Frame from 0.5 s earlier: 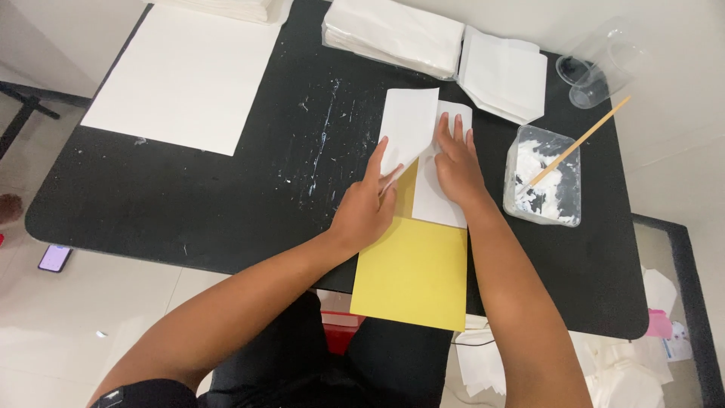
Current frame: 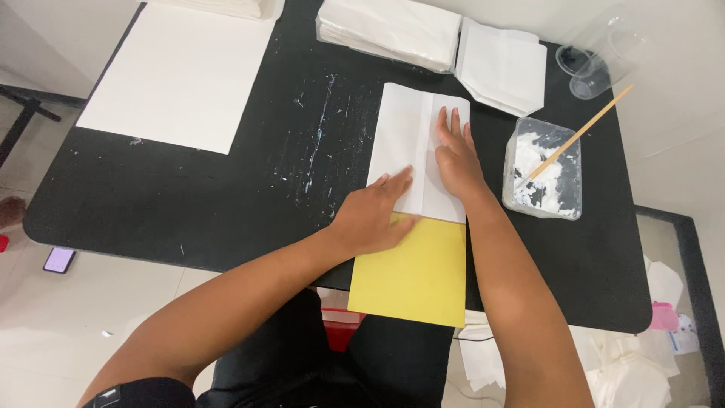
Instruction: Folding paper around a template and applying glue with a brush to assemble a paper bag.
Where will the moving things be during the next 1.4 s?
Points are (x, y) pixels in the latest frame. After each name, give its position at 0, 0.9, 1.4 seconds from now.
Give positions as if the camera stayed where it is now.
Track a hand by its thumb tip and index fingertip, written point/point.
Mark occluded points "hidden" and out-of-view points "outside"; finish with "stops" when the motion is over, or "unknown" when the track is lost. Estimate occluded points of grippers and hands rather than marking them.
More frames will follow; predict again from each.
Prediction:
left hand: (412, 223)/(411, 172) (431, 167)/(432, 144) (439, 132)/(438, 100)
right hand: (446, 162)/(445, 115) (457, 127)/(443, 111) (468, 121)/(448, 103)

